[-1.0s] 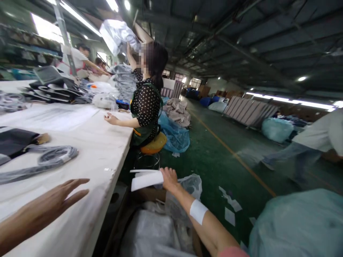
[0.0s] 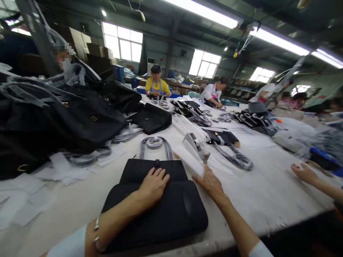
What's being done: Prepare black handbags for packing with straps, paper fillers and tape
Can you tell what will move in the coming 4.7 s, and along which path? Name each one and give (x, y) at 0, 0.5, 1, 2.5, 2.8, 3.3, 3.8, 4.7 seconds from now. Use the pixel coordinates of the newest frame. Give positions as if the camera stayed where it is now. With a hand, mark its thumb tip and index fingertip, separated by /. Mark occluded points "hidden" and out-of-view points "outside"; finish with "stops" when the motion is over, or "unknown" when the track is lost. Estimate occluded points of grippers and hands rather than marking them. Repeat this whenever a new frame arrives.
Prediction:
black handbag with wrapped straps: (154, 200) (154, 200) (154, 200) (135, 205) stops
bunch of white foam strips: (190, 161) (186, 144) (189, 143) (178, 147) stops
white foam strip: hidden hidden hidden (188, 163) (192, 163) (194, 164) (188, 161) (180, 159)
left hand: (166, 185)/(171, 177) (192, 180)/(195, 180) (187, 165)/(188, 165) (176, 181)/(173, 184) (171, 176)/(175, 177) (171, 176)/(176, 179) (175, 172)/(175, 170) (173, 166)/(169, 168)
right hand: (194, 175)/(203, 165) (187, 154)/(195, 160) (193, 147)/(197, 149) (181, 175)/(181, 177) (183, 175)/(182, 174) (183, 173)/(183, 173) (179, 171)/(179, 171) (174, 179)/(172, 175)

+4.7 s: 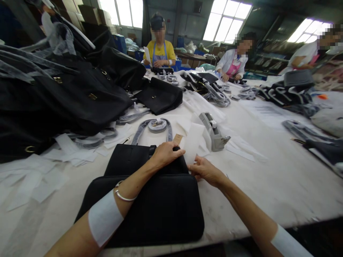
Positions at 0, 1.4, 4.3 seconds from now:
black handbag with wrapped straps: (145, 189) (143, 187) (168, 167)
white foam strip: (192, 144) (184, 144) (184, 146)
left hand: (184, 151)/(179, 152) (185, 151)/(182, 151) (177, 139)/(174, 141)
right hand: (186, 166)/(183, 161) (180, 158)/(185, 159) (189, 196)/(193, 179)

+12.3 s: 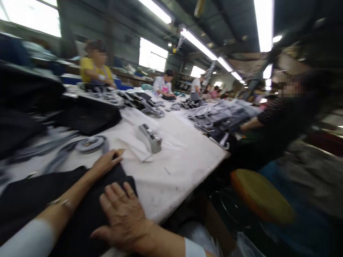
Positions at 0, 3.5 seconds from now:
black handbag with wrapped straps: (70, 207) (74, 222)
right hand: (90, 238)/(99, 200) (34, 209)/(30, 201)

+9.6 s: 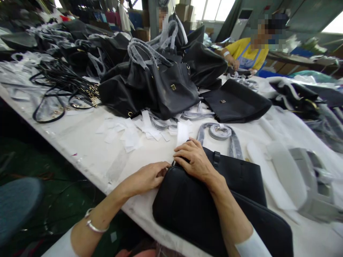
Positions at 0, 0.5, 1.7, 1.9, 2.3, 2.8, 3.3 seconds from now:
black handbag with wrapped straps: (220, 200) (210, 208) (228, 208) (227, 215) (229, 220) (229, 213) (230, 207)
white foam strip: (182, 139) (181, 141) (193, 142) (200, 143) (202, 145) (183, 175) (187, 163)
left hand: (164, 177)/(171, 174) (165, 186)/(163, 183) (174, 195)/(172, 202) (178, 194)/(178, 202) (183, 197)/(184, 202) (157, 219)/(154, 221) (190, 152)/(187, 157)
right hand: (175, 158)/(174, 160) (180, 170)/(175, 158) (189, 173)/(189, 180) (197, 178)/(197, 187) (201, 179)/(199, 187) (187, 179)/(189, 178) (201, 151)/(204, 150)

